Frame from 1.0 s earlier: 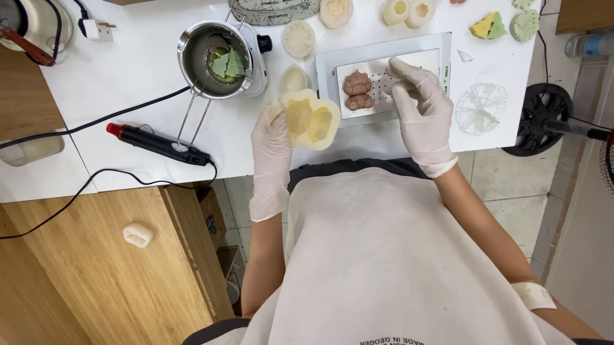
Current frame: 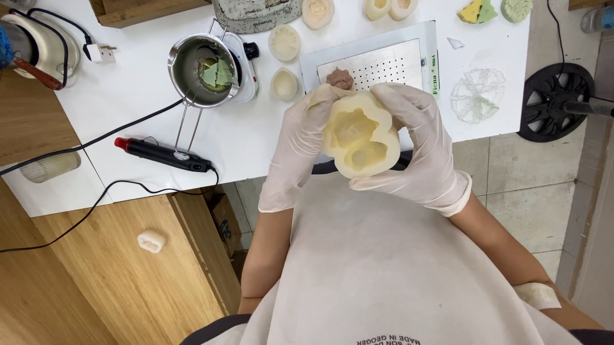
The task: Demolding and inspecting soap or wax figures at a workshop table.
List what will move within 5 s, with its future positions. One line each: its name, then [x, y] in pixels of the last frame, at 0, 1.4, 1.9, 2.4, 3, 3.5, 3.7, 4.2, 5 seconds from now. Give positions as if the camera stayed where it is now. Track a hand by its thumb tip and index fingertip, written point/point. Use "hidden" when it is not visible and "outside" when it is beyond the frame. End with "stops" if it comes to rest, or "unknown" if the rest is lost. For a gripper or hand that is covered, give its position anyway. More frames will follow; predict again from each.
pale yellow two-lobed silicone mold: [361, 135] [429, 137] [438, 139] [435, 134] [436, 129] [435, 137] [418, 135] [388, 121] [374, 63]
left hand: [331, 97]/[352, 99] [345, 117]/[385, 98] [367, 131]/[387, 116] [385, 142]/[379, 116] [429, 165]/[388, 119] [454, 158]/[410, 129] [432, 151]/[396, 128] [389, 137]/[369, 121] [327, 96]/[319, 54]
right hand: [350, 186]/[382, 90] [406, 197]/[447, 168] [413, 187]/[438, 156] [413, 180]/[448, 149] [416, 176]/[452, 139] [430, 166]/[455, 147] [416, 172]/[433, 147] [392, 163]/[402, 141] [379, 98]/[380, 77]

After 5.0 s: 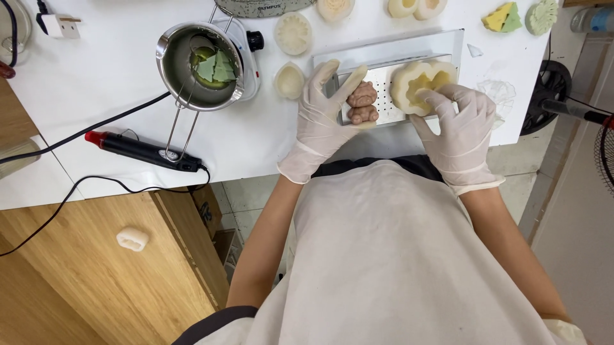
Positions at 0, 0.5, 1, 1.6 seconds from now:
left hand: [359, 113]/[359, 68] [359, 119]/[356, 73] [360, 144]/[333, 89] [358, 150]/[331, 100]
right hand: [416, 118]/[424, 99] [390, 123]/[394, 106] [389, 124]/[387, 122] [401, 116]/[411, 115]

